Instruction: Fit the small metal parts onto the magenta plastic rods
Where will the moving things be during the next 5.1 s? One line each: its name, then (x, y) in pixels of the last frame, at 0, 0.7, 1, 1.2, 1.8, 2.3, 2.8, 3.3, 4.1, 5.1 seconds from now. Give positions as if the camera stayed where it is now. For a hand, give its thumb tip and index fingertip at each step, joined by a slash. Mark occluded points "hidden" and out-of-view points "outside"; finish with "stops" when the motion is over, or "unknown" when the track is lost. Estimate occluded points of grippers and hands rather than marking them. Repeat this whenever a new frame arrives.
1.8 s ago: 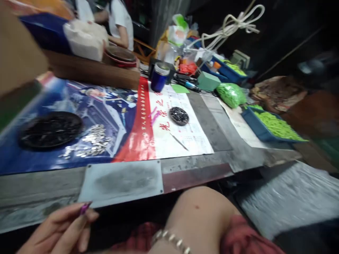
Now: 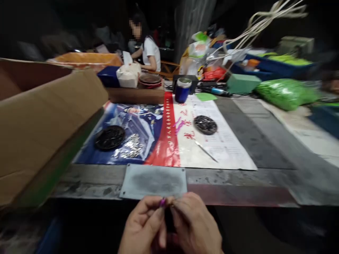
magenta plastic rod with metal tip: (163, 202) (165, 207) (165, 210) (164, 213) hidden hidden (158, 215) (155, 205) (153, 205) (160, 207)
left hand: (164, 209)/(166, 207) (165, 217)/(165, 213) (162, 220)/(164, 219) (160, 224)/(164, 221) (162, 230)/(165, 244) (158, 227)/(164, 225) (152, 226)/(159, 222) (152, 209)/(157, 206) (154, 207)/(157, 204) (158, 214)/(159, 213)
right hand: (176, 207)/(169, 205) (167, 213)/(163, 213) (169, 212)/(165, 213) (165, 214)/(164, 218) (165, 216)/(164, 223) (161, 215)/(162, 240) (157, 218)/(152, 228) (164, 211)/(162, 212) (167, 205)/(162, 202) (163, 211)/(160, 210)

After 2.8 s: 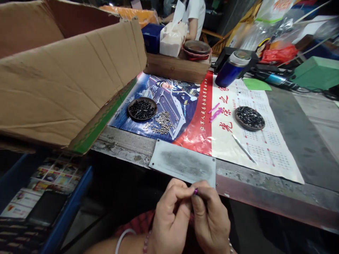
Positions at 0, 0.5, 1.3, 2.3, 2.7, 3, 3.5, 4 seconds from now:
magenta plastic rod with metal tip: (196, 191) (190, 181) (189, 181) (197, 184) (195, 188) (195, 188) (200, 196) (193, 189)
left hand: (187, 198)/(198, 198) (190, 184)/(190, 183) (193, 183)/(191, 181) (193, 190)/(196, 190) (189, 195)/(196, 195) (189, 195)/(194, 199) (191, 201)/(198, 203) (184, 194)/(194, 196)
right hand: (195, 194)/(190, 200) (197, 189)/(194, 189) (201, 185)/(195, 180) (198, 189)/(197, 188) (196, 189)/(194, 193) (196, 190)/(191, 191) (202, 196)/(196, 206) (192, 193)/(185, 192)

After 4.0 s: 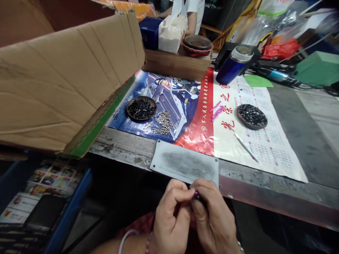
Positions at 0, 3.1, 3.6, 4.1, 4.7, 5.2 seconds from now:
magenta plastic rod with metal tip: (197, 193) (148, 203) (158, 199) (170, 189) (202, 185) (203, 187)
left hand: (187, 198)/(198, 201) (145, 212)/(144, 204) (154, 205)/(157, 199) (164, 194)/(168, 191) (194, 190)/(203, 192) (194, 194)/(204, 194)

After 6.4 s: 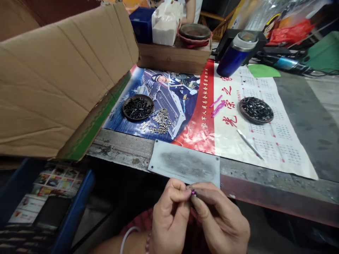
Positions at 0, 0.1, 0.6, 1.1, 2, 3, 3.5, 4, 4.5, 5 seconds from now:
magenta plastic rod with metal tip: (193, 192) (194, 196) hidden hidden (188, 198) (189, 197) (187, 195) (189, 194) stops
left hand: (187, 199)/(191, 205) (187, 201)/(189, 208) (187, 201)/(188, 210) (188, 204)/(191, 213) (181, 204)/(187, 204) (181, 204)/(187, 206) (181, 200)/(186, 200) (183, 199)/(186, 198) (183, 200)/(188, 200) (183, 198)/(189, 200)
right hand: (194, 196)/(190, 197) (194, 199)/(188, 199) (195, 197)/(188, 207) (198, 194)/(193, 210) (187, 199)/(186, 204) (186, 198)/(187, 220) (189, 199)/(185, 197) (191, 199)/(187, 198) (189, 194)/(189, 201) (190, 193)/(188, 199)

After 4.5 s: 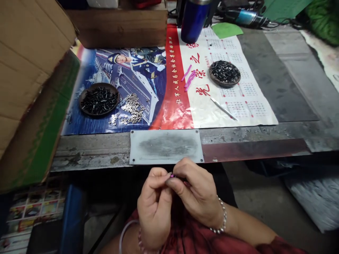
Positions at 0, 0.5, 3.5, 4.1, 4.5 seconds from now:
magenta plastic rod with metal tip: (172, 176) (171, 175) hidden (201, 156) (203, 157)
right hand: (169, 178)/(172, 184) (170, 177)/(170, 183) (212, 151)/(208, 149) (210, 154)/(207, 157) (209, 158)/(209, 160)

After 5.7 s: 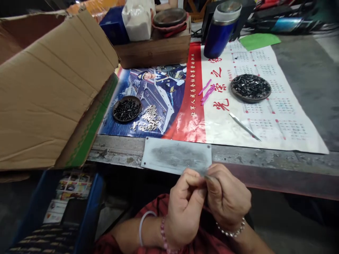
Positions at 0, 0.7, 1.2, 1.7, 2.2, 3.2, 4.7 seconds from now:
magenta plastic rod with metal tip: hidden (197, 177) (195, 180) (189, 183) (188, 184) (202, 184) hidden
left hand: (202, 184)/(207, 188) (192, 181)/(196, 179) (189, 185)/(194, 187) (185, 187)/(189, 187) (183, 187)/(184, 184) (195, 190)/(197, 188) (180, 193)/(185, 196)
right hand: (208, 175)/(205, 187) (192, 179)/(192, 186) (192, 182)/(193, 197) (190, 183)/(190, 195) (194, 173)/(222, 157) (207, 189)/(203, 200) (186, 188)/(187, 201)

